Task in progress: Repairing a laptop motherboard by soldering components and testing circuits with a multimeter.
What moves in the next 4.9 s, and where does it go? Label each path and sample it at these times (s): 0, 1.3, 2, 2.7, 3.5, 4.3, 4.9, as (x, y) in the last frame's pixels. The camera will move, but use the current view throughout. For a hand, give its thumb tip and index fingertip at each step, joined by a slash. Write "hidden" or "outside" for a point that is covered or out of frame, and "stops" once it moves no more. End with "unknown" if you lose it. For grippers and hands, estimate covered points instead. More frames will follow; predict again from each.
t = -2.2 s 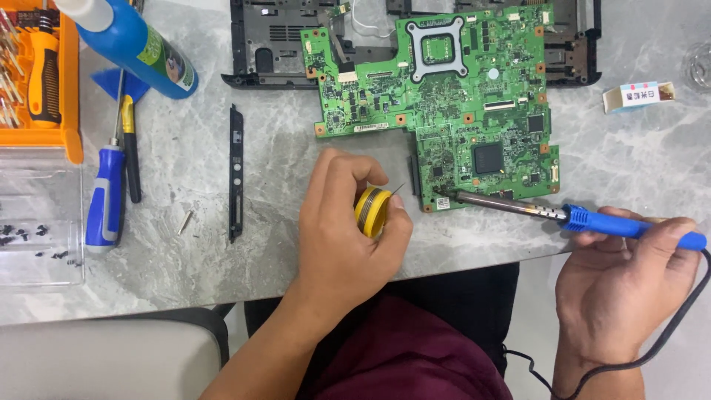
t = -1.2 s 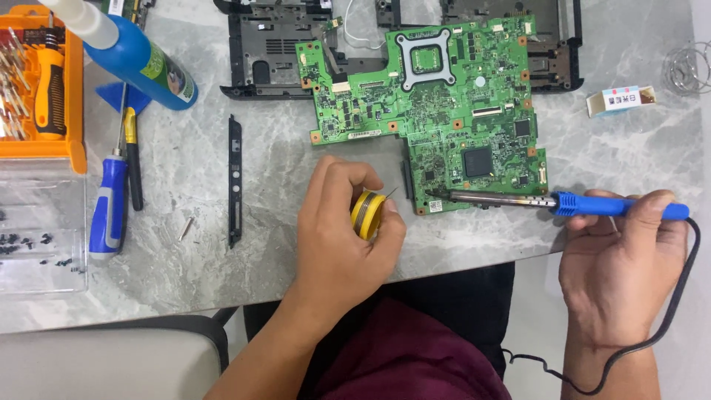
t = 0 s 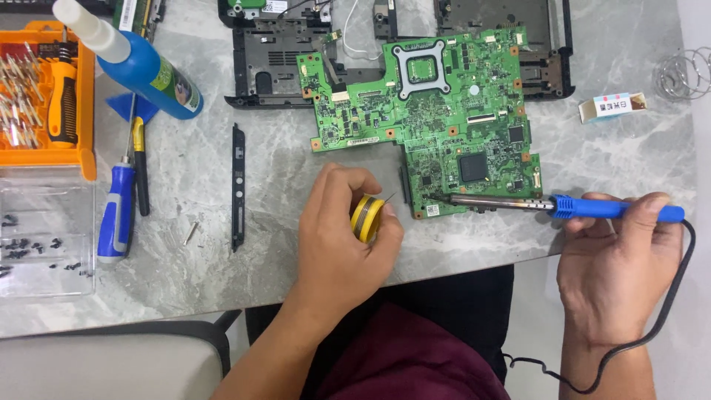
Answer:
blue-handled soldering iron: (562, 207) outside outside outside outside outside outside
yellow solder wire spool: (368, 218) (356, 202) (358, 202) (359, 206) stops
coiled wire soldering iron stand: (682, 76) (682, 76) (682, 76) (682, 76) (699, 88) outside outside
left hand: (384, 209)/(373, 195) (382, 199)/(367, 176) (390, 194)/(354, 169) (390, 195)/(358, 170) (392, 197)/(362, 172) stops
right hand: (659, 194)/(631, 211) outside outside outside outside outside outside

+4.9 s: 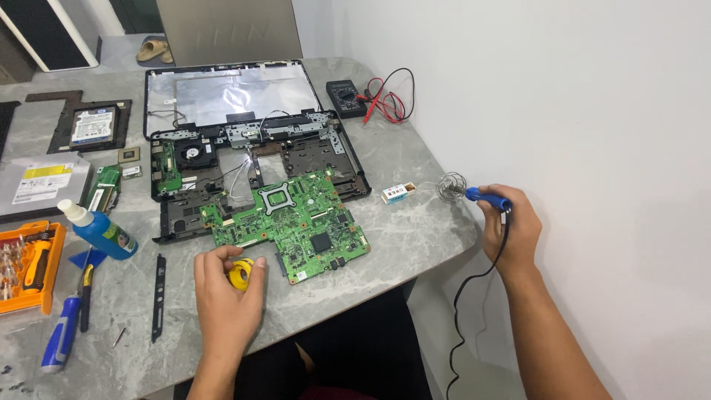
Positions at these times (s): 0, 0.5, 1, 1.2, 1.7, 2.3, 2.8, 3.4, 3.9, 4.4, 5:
blue-handled soldering iron: (473, 193) (452, 207) (444, 183) (443, 178) (439, 176) (430, 181) stops
yellow solder wire spool: (241, 273) (240, 274) (242, 273) (243, 273) (243, 272) (243, 263) (221, 273) (214, 280) stops
green laptop motherboard: (295, 222) (295, 222) (295, 222) (295, 222) (295, 222) (295, 222) (295, 222) (298, 219) (300, 219) (308, 205) (297, 215)
coiled wire soldering iron stand: (451, 187) (437, 178) (435, 156) (431, 150) (429, 148) (415, 155) stops
left hand: (259, 262)/(238, 254) (259, 262)/(241, 253) (259, 262)/(243, 255) (260, 262)/(244, 255) (261, 264)/(242, 257) (257, 267)/(230, 247) (235, 289)/(235, 259) (293, 270)/(256, 246) (279, 257)/(251, 242) (261, 266)/(252, 231) (192, 263)/(225, 215)
right hand: (484, 197)/(489, 189) (464, 236)/(463, 228) (456, 216)/(444, 205) (454, 210)/(445, 198) (449, 209)/(455, 201) (451, 212)/(457, 205) (400, 222)/(402, 211) (353, 211)/(348, 196) (357, 214)/(358, 194) (371, 234)/(385, 212) (340, 280)/(347, 233)

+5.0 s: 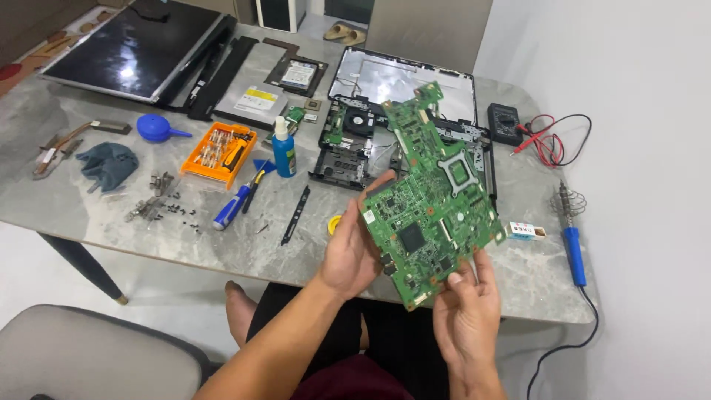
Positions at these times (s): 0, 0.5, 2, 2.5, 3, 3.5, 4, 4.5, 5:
green laptop motherboard: (433, 206) (437, 207) (451, 233) (448, 242) (424, 224) (411, 217) (408, 219) (409, 220) (403, 200)
left hand: (357, 200)/(392, 176) (346, 212)/(384, 202) (341, 249)/(377, 221) (347, 275)/(381, 241) (343, 264)/(369, 223) (335, 266)/(360, 226) (337, 266)/(361, 225) (339, 265)/(362, 225) (311, 217)/(326, 197)
right hand: (448, 278)/(471, 242) (417, 296)/(462, 270) (446, 308)/(459, 254) (434, 300)/(422, 257) (446, 359)/(428, 348) (313, 355)/(370, 370) (295, 382)/(366, 376) (291, 372)/(354, 366) (390, 306)/(409, 313)

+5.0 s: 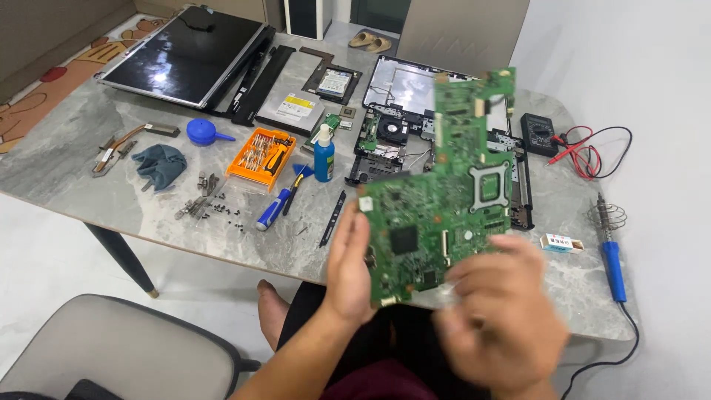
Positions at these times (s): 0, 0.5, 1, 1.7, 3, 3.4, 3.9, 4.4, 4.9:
green laptop motherboard: (447, 206) (442, 185) (472, 188) (486, 213) (497, 212) (497, 206) (463, 170) (470, 174) (555, 201)
left hand: (362, 218)/(372, 199) (358, 181)/(390, 175) (416, 208)/(421, 197) (432, 229)/(434, 221) (435, 238)/(436, 232) (435, 237)/(427, 242) (451, 235)/(453, 234) (461, 247)/(452, 239) (523, 248)/(543, 235)
right hand: (448, 306)/(465, 314) (493, 244)/(485, 237) (505, 244)/(507, 237) (537, 240)/(520, 250) (536, 244)/(515, 251) (533, 232)/(516, 241) (502, 163)/(505, 167) (518, 157)/(518, 172) (570, 147)/(529, 143)

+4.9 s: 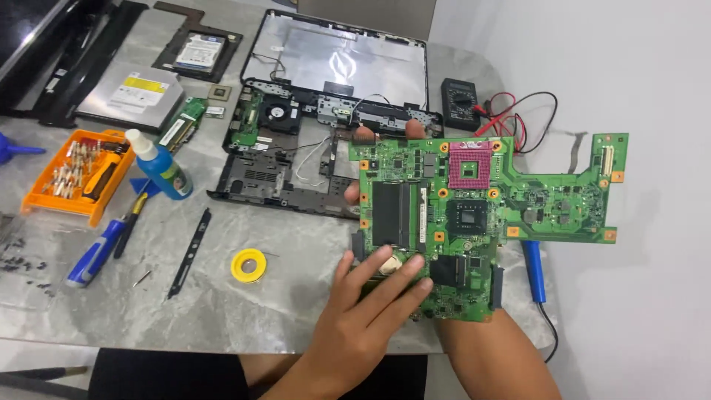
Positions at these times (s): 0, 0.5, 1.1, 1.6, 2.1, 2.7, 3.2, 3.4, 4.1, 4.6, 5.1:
green laptop motherboard: (455, 217) (435, 219) (353, 258) (342, 266) (337, 265) (345, 267) (342, 272) (345, 273) (343, 279) (345, 281) (344, 288)
left hand: (403, 306)/(429, 283) (390, 319)/(343, 244) (277, 330)/(274, 309) (269, 336)/(266, 312) (272, 334)/(267, 316) (271, 331)/(273, 312) (278, 338)/(277, 313) (286, 346)/(283, 315) (290, 376)/(272, 327) (289, 375)/(271, 327) (293, 376)/(271, 319)
right hand: (478, 135)/(435, 129) (500, 132)/(460, 123) (444, 143)/(424, 138) (413, 171)/(415, 179) (410, 175)/(413, 193) (401, 183)/(411, 189) (391, 208)/(389, 196) (392, 212)/(396, 202) (386, 216)/(389, 205) (392, 208)/(395, 194) (392, 194)/(395, 182)

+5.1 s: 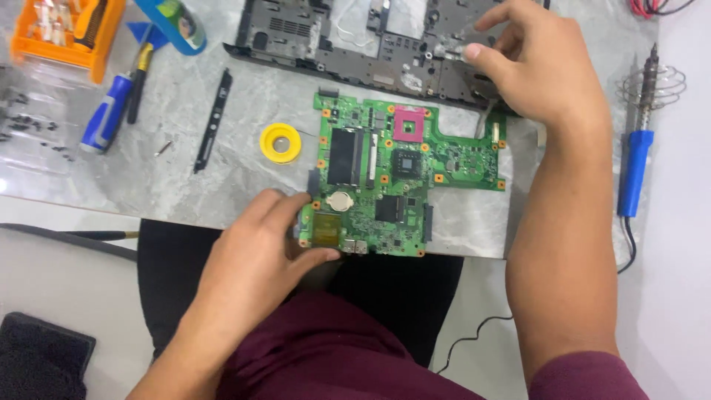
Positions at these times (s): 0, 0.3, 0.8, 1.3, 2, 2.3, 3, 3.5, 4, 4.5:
yellow solder wire spool: (280, 142) (280, 142) (280, 142) (330, 130) (312, 150) (278, 157) (281, 153) (283, 155) (265, 145) (265, 145)
black multimeter with red and black probes: hidden hidden outside outside outside outside outside outside outside (270, 318)
left hand: (335, 256)/(311, 197) (319, 229)/(298, 192) (295, 156)/(265, 97) (331, 152)/(313, 86) (322, 175)/(311, 112) (297, 172)/(277, 127) (296, 167)/(276, 122) (300, 168)/(280, 125) (292, 160)/(268, 114) outside/(230, 248)
right hand: (472, 51)/(479, 33) (470, 36)/(475, 16) (417, 59)/(416, 37) (350, 117)/(350, 99) (350, 107)/(352, 106) (424, 37)/(426, 48) outside outside outside (231, 395)/(300, 305)

